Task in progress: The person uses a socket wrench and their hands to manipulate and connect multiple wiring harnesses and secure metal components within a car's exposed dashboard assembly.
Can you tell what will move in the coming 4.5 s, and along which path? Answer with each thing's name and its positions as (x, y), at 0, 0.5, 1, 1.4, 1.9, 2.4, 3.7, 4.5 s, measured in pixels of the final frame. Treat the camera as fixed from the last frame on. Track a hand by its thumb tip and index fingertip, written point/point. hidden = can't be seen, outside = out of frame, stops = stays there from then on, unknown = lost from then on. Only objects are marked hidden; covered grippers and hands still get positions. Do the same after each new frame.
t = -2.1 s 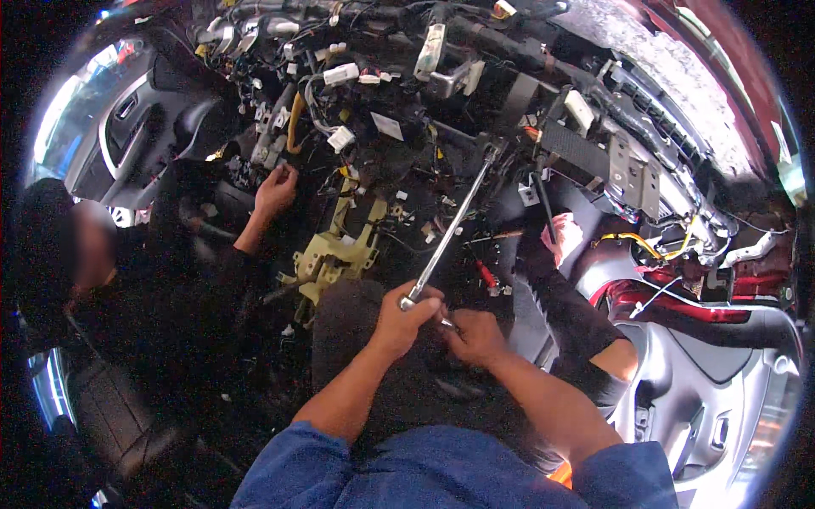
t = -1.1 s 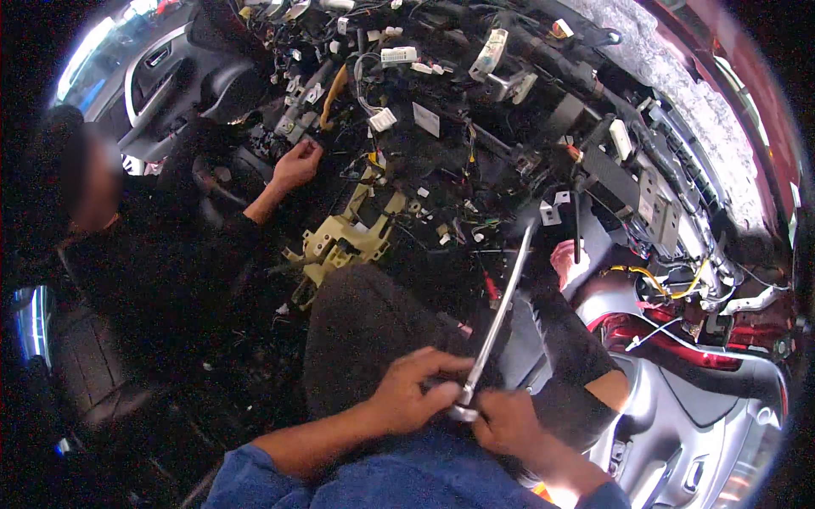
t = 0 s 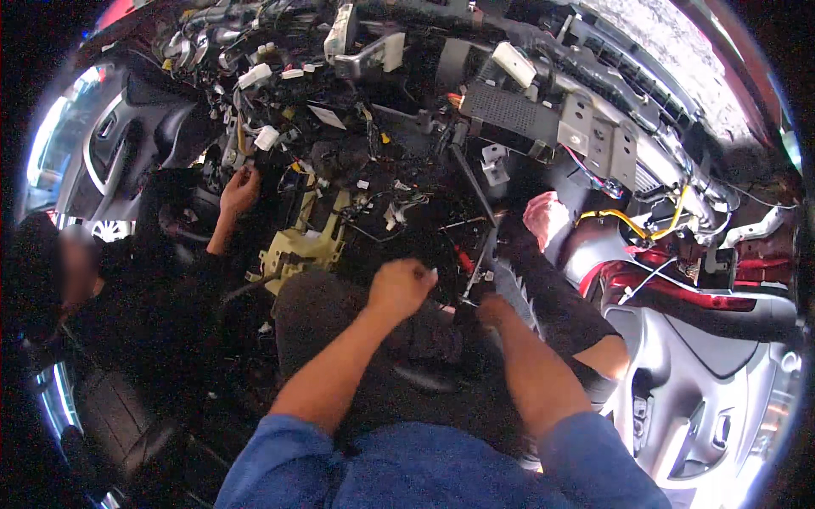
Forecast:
black wiring harness with small white connectors: hidden hidden (460, 156) (463, 164) (463, 147) (457, 146) (450, 138) (463, 122)
left hand: (437, 266)/(423, 263) (430, 242)/(424, 236) (446, 167)/(432, 149) (446, 171)/(434, 156) (442, 161)/(430, 145) (443, 150)/(431, 139) (436, 142)/(424, 131) (437, 122)/(441, 110)
right hand: (483, 314)/(486, 307) (481, 304)/(487, 298) (511, 281)/(514, 263) (499, 237)/(503, 219) (468, 132)/(476, 107) (459, 121)/(470, 110) (459, 121)/(467, 118) (459, 131)/(472, 119)

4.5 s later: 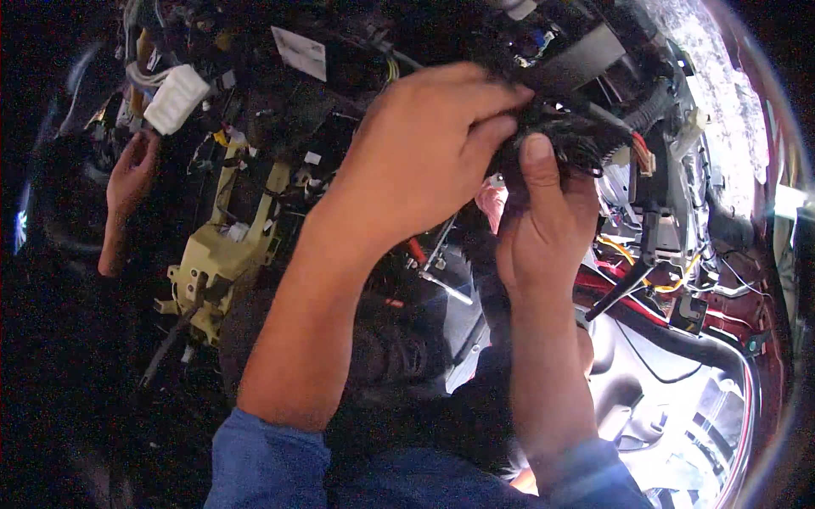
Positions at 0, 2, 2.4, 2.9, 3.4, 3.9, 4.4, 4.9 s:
black wiring harness with small white connectors: (541, 127) (521, 374) (605, 396) (571, 312) (595, 341) (540, 287) (573, 292) (642, 310)
left hand: (515, 118)/(512, 95) (473, 144)/(441, 168) (302, 143)/(309, 94) (313, 117)/(302, 63) (368, 212)/(350, 201) (277, 178)/(266, 171) (321, 208)/(292, 199) (387, 246)/(369, 251)
right hand: (533, 138)/(535, 119) (548, 264)/(550, 236) (560, 269)/(564, 240) (566, 270)/(567, 248) (577, 271)/(580, 249) (577, 280)/(581, 258) (657, 459)/(641, 457) (649, 436)/(635, 431)

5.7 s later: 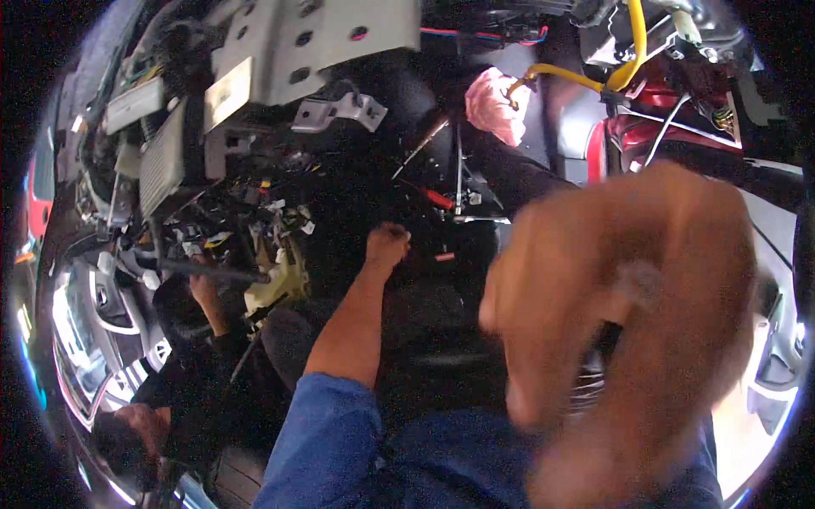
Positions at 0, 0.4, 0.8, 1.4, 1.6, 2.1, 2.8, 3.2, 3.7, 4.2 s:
black wiring harness with small white connectors: (288, 219) (280, 233) (264, 243) (277, 234) stops
bundled black cable: hidden hidden hidden hidden hidden hidden (350, 220) (307, 255) (307, 260) (313, 271)
left hand: (408, 233)/(404, 232) (333, 232)/(317, 232) (292, 231)/(285, 238) (202, 278)/(217, 270) (248, 264)/(259, 253) (283, 265)/(297, 239) (317, 355)/(331, 351) (273, 370)/(275, 353) (319, 335)/(322, 323) (352, 360)/(351, 342)
right hand: (636, 461)/(559, 404) (547, 353)/(453, 246) (494, 288)/(426, 207) (443, 255)/(399, 211) (423, 239)/(415, 211) (349, 215)/(355, 210) (337, 218)/(350, 215) (285, 230)/(290, 238) (287, 247)/(286, 243) (294, 247)/(292, 237)

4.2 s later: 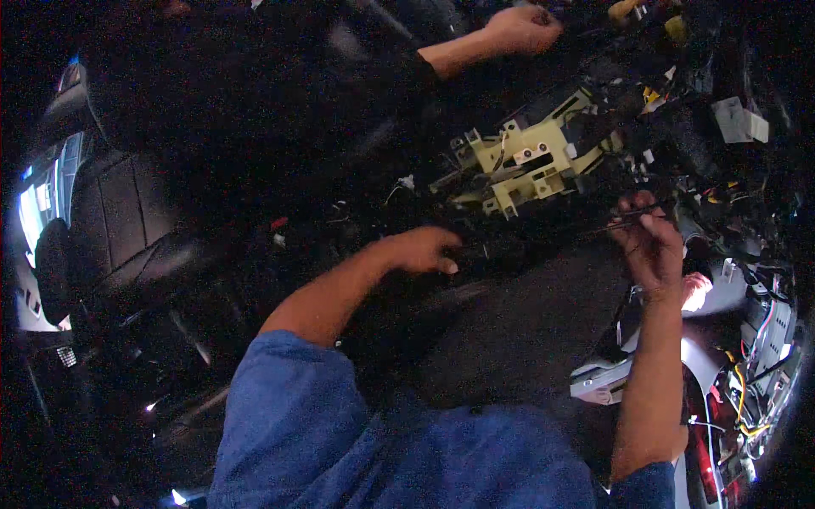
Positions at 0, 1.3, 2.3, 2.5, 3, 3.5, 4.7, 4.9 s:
bundled black cable: (611, 224) (487, 297) (630, 435) (607, 409) (517, 389) (553, 389) (633, 424) (683, 452)
left hand: (457, 266)/(459, 242) (407, 232)/(405, 223) (569, 412)/(572, 386) (402, 352)/(409, 333) (381, 369)/(375, 352) (362, 360)/(362, 346) (360, 344)/(364, 320) (480, 418)/(490, 385)
right hand: (651, 214)/(640, 190) (516, 264)/(518, 234) (663, 426)/(657, 405) (684, 396)/(668, 382) (638, 353)/(604, 342) (659, 367)/(634, 354) (725, 393)/(708, 379) (728, 423)/(713, 400)

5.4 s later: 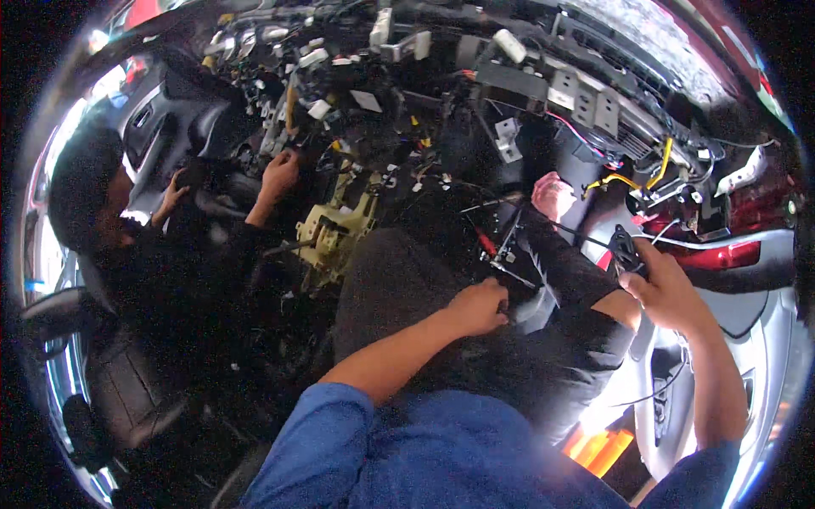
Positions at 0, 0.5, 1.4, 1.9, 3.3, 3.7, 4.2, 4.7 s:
bundled black cable: (633, 270) (596, 331) (595, 333) (595, 330) (613, 271) (612, 264) stops
left hand: (506, 318)/(503, 303) (477, 282)/(477, 276) (440, 194)/(449, 183) (391, 200)/(391, 188) (478, 200)/(471, 205) (413, 208)/(418, 211) (423, 209)/(418, 183) (433, 187)/(423, 177)
right hand: (627, 274)/(628, 241) (590, 354)/(588, 309) (586, 340)/(581, 307) (583, 320)/(582, 314) (608, 212)/(612, 198) (620, 205)/(616, 205) (629, 201)/(626, 200) (623, 203)/(619, 203)

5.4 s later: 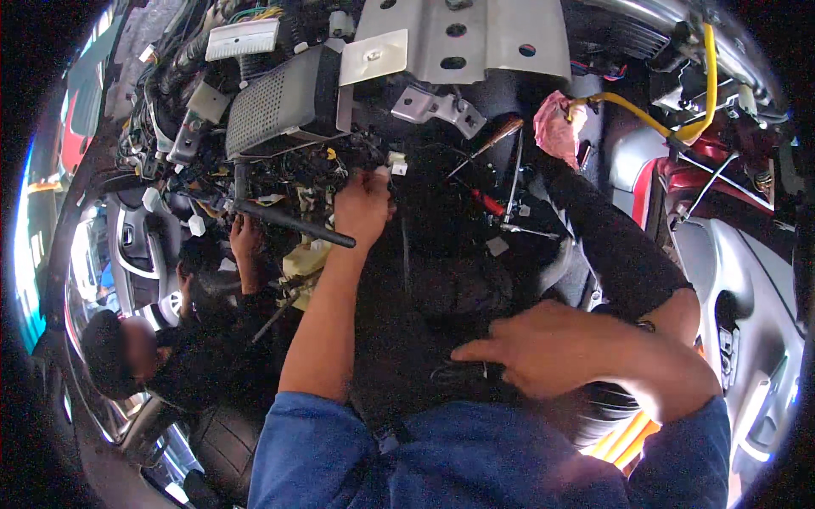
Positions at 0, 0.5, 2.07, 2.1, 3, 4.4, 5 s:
black wiring harness with small white connectors: (376, 163) (358, 206) (388, 184) (388, 184) hidden hidden hidden
bundled black cable: (471, 369) (571, 227) (615, 249) (611, 253) (567, 228) (568, 215) (573, 163)
left hand: (388, 176)/(379, 179) (381, 213)/(373, 200) (364, 107)/(367, 102) (361, 106)/(365, 101) (351, 104)/(355, 104) (420, 95)/(423, 95) (400, 67)/(411, 61)
right hand: (509, 374)/(464, 349) (576, 208)/(571, 186) (619, 304)/(622, 225) (609, 307)/(609, 231) (564, 214)/(573, 214) (565, 209)/(557, 194) (573, 165)/(570, 143)

